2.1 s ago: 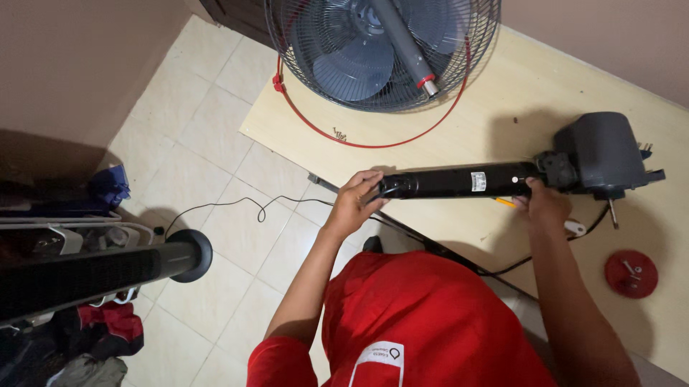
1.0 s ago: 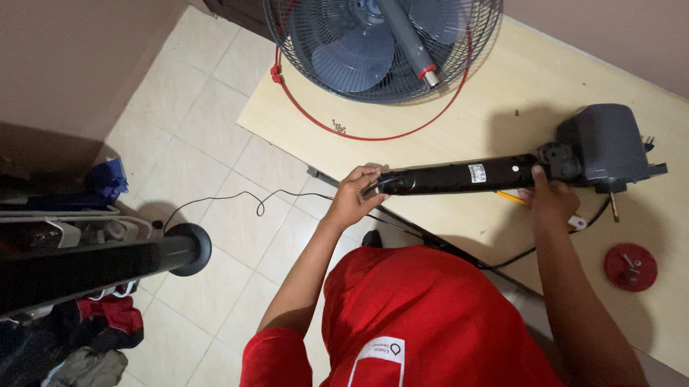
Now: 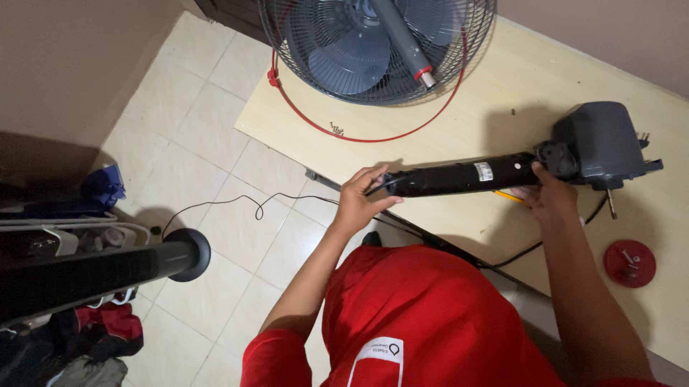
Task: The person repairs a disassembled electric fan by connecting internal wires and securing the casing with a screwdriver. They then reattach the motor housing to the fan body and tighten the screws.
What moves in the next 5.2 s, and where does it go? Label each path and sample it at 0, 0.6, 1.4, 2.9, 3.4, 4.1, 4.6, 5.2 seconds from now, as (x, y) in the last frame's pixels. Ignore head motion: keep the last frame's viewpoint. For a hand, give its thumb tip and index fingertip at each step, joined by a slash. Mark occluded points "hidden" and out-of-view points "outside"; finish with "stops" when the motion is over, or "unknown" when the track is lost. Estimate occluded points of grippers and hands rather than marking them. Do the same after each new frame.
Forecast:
yellow and white screwdriver: (512, 198) (512, 198) (512, 198) (504, 210) (481, 201) (454, 207) (428, 215) (431, 210)
left hand: (400, 200)/(389, 166) (433, 206)/(429, 170) (383, 188)/(376, 167) (340, 154)/(332, 141) (326, 118)/(326, 117) (328, 122)/(327, 121) (376, 184)/(372, 170) (379, 191)/(374, 172)
right hand: (536, 165)/(534, 167) (540, 163)/(533, 168) (527, 168)/(528, 174) (517, 227)/(523, 217) (494, 220)/(499, 205) (466, 226)/(467, 214) (447, 233)/(445, 219) (448, 231)/(451, 214)

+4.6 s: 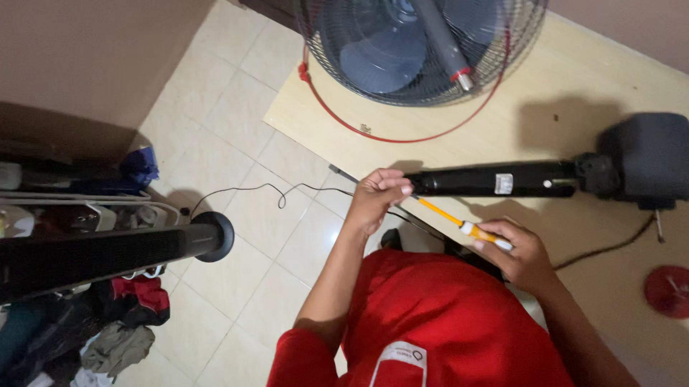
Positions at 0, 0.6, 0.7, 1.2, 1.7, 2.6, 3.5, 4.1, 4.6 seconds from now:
yellow and white screwdriver: (462, 225) (466, 221) (466, 222) (475, 203) (463, 191) (436, 187) (427, 184) stops
small metal screw: (410, 193) (413, 193) (413, 193) (420, 179) (416, 180) hidden hidden hidden hidden
right hand: (479, 244)/(478, 229) (481, 243)/(485, 225) (481, 243)/(486, 225) (495, 222)/(498, 203) (484, 206)/(482, 193) (459, 198)/(454, 191) (450, 191)/(451, 187) (427, 179)/(442, 169) (434, 176)/(444, 160)

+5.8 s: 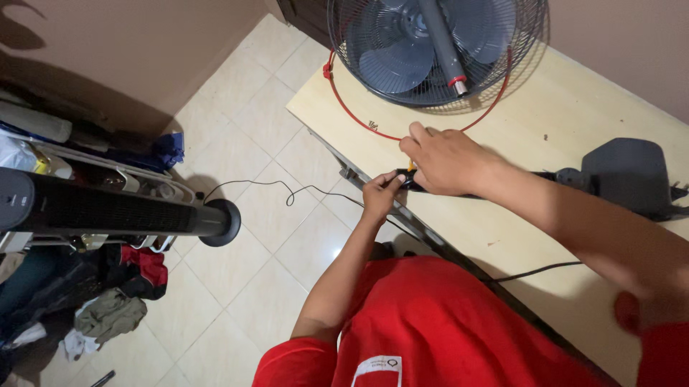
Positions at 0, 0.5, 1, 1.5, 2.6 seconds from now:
right hand: (416, 174)/(409, 149) (420, 172)/(414, 151) (419, 168)/(414, 154) (420, 172)/(412, 153) (426, 174)/(428, 149)

